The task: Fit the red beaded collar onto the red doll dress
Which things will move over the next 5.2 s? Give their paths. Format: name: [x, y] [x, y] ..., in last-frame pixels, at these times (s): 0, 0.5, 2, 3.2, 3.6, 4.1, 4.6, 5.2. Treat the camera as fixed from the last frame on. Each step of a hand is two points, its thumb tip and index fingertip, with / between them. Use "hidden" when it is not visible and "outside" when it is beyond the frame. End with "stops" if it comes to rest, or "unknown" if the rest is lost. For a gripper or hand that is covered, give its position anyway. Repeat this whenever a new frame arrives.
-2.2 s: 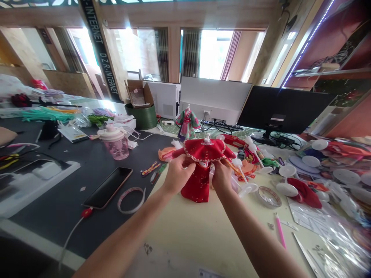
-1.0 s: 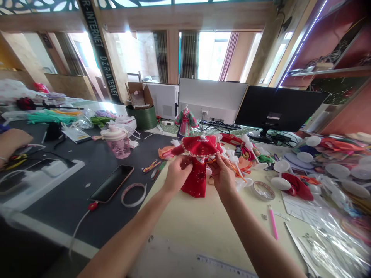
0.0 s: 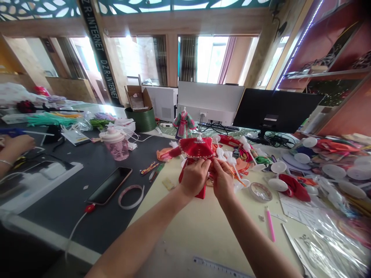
left hand: [206, 166]/[209, 163] [205, 167]/[206, 170] [202, 163]/[206, 165] [202, 164]/[204, 163] [201, 165]/[205, 163] [196, 167]/[201, 166] [192, 166]/[195, 166] [192, 166]/[196, 166]
right hand: [215, 159]/[213, 160] [215, 160]/[213, 160] [209, 164]/[203, 160] [205, 160]/[203, 165] [207, 158]/[207, 162] [207, 157]/[207, 161] [206, 157]/[207, 161] [207, 160]/[210, 159]

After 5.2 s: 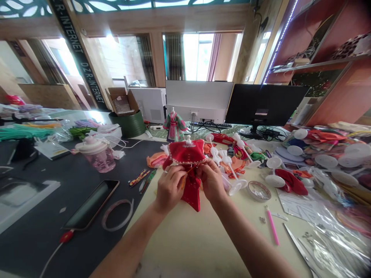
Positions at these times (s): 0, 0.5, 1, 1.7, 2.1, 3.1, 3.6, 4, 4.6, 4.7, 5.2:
left hand: [184, 174]/[188, 174] [183, 175]/[186, 175] [183, 172]/[185, 172] [182, 169]/[184, 171] [180, 168]/[182, 170] [182, 171]/[182, 173] [195, 172]/[196, 174] [193, 169]/[192, 172] [193, 171]/[199, 164] [194, 173]/[201, 164] [196, 173]/[201, 170]
right hand: [200, 166]/[203, 164] [205, 167]/[205, 165] [197, 164]/[197, 164] [195, 160]/[197, 165] [195, 158]/[197, 162] [202, 163]/[204, 169] [205, 162]/[203, 168] [208, 161]/[206, 165] [203, 172]/[203, 178] [201, 176]/[200, 181] [205, 173]/[197, 166]

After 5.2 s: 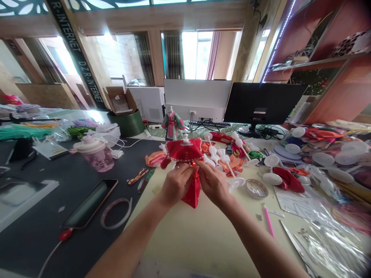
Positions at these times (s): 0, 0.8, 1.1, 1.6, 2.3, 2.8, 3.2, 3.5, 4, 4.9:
thin gold ribbon: [193, 164] [190, 165] [190, 165] [187, 165] hidden hidden hidden hidden hidden [183, 166]
left hand: [193, 172]/[198, 169] [188, 169]/[190, 168] [188, 168]/[191, 164] [186, 166]/[188, 164] [183, 166]/[187, 165] [185, 167]/[190, 164] [185, 167]/[188, 165] [185, 167]/[187, 165] [184, 167]/[188, 165] [178, 171]/[178, 170]
right hand: [202, 171]/[194, 164] [199, 173]/[196, 176] [197, 173]/[193, 173] [192, 167]/[186, 165] [193, 166]/[188, 168] [193, 169]/[191, 173] [193, 166]/[190, 168] [193, 166]/[186, 163] [195, 167]/[191, 168] [196, 166]/[193, 167]

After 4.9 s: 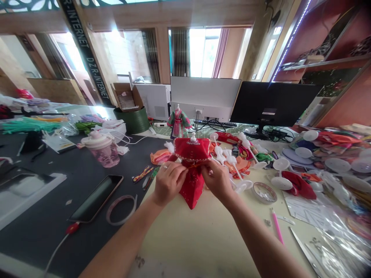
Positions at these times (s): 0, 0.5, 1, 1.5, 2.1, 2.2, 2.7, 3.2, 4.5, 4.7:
left hand: [185, 171]/[186, 169] [182, 165]/[183, 161] [182, 164]/[184, 163] [179, 163]/[180, 166] [183, 160]/[187, 158] [183, 161]/[187, 158] [182, 161]/[186, 158] [179, 162]/[184, 162] [178, 164]/[181, 164] [181, 163]/[186, 160]
right hand: [204, 166]/[201, 167] [204, 164]/[200, 163] [203, 163]/[199, 164] [204, 160]/[201, 161] [189, 165]/[192, 156] [187, 164]/[190, 156] [188, 162]/[189, 158] [188, 163]/[188, 159] [194, 166]/[191, 162] [195, 166]/[193, 162]

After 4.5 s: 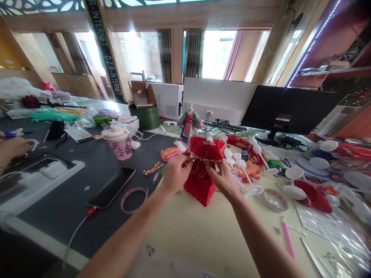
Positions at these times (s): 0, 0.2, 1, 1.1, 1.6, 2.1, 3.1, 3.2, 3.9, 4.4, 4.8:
thin gold ribbon: [200, 162] hidden hidden hidden hidden hidden [213, 163] stops
left hand: [192, 162]/[195, 162] [195, 161]/[200, 159] [198, 158]/[199, 157] [198, 158]/[199, 157] [199, 157]/[200, 157] [200, 156]/[200, 156] [214, 159]/[208, 154] stops
right hand: [207, 165]/[204, 161] [208, 165]/[206, 161] [213, 167]/[211, 161] [214, 166]/[211, 162] [217, 162]/[213, 164] [215, 159]/[211, 157] [219, 163]/[214, 162] [220, 162]/[215, 162] [216, 159]/[215, 160] [217, 166]/[215, 166] [218, 165]/[218, 168]

